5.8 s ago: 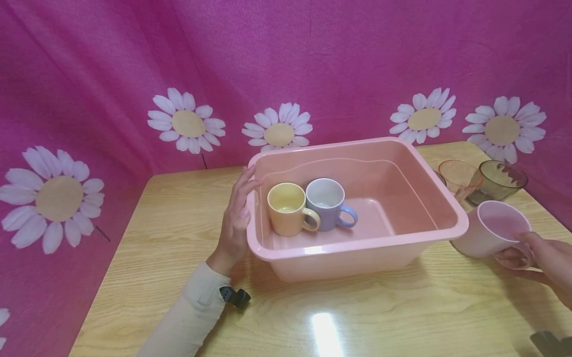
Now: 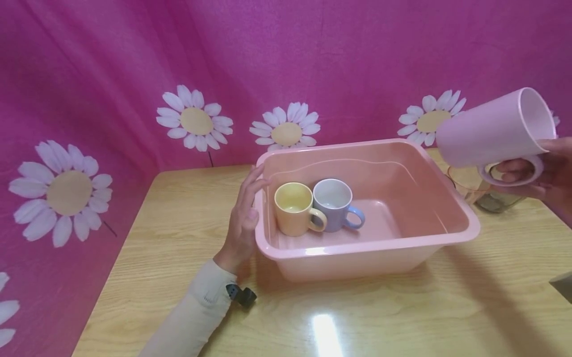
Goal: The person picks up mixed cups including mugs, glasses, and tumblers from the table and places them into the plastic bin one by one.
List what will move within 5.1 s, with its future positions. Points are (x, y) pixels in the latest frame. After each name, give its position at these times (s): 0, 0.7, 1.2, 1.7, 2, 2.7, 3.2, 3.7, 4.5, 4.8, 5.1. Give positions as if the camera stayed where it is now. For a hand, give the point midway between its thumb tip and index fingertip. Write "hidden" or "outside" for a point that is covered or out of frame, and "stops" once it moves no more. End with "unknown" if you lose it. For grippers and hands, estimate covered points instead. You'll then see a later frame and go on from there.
pink mug: hidden (457, 132) (429, 141) (405, 149) (396, 156) (385, 163) (380, 169) (377, 177) (372, 191) stops

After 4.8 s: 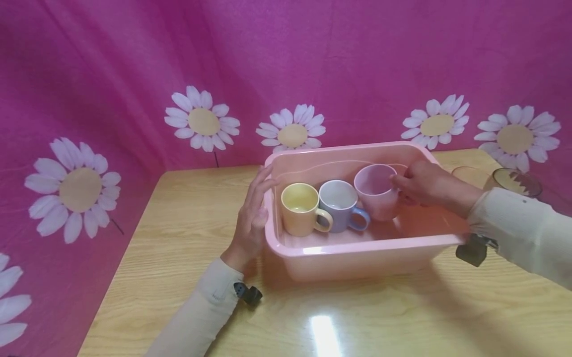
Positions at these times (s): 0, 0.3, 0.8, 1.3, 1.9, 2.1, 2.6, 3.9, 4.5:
pink mug: (377, 191) (378, 194) (379, 196) (379, 199) stops
right hand: (396, 189) (396, 190) (398, 194) (397, 194) (392, 197) (394, 201) (397, 203) (391, 202) (390, 200)

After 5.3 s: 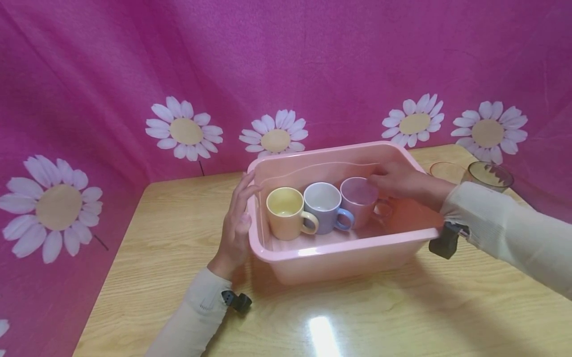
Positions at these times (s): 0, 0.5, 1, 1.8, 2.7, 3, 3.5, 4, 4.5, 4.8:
right hand: (363, 176) (359, 168) (369, 165) (377, 165) (405, 153) (416, 152) (430, 152) (436, 157) (439, 163) (437, 166)

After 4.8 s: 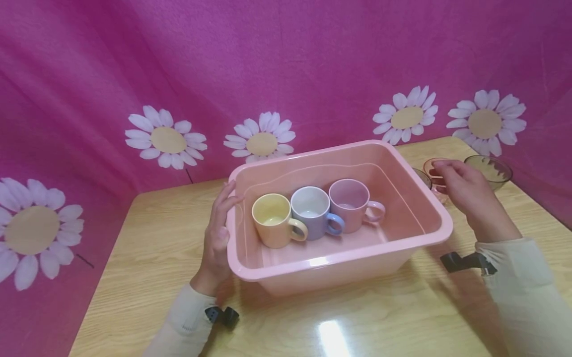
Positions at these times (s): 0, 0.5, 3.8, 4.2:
small smoky gray glass cup: (422, 179) (422, 179) hidden (415, 168)

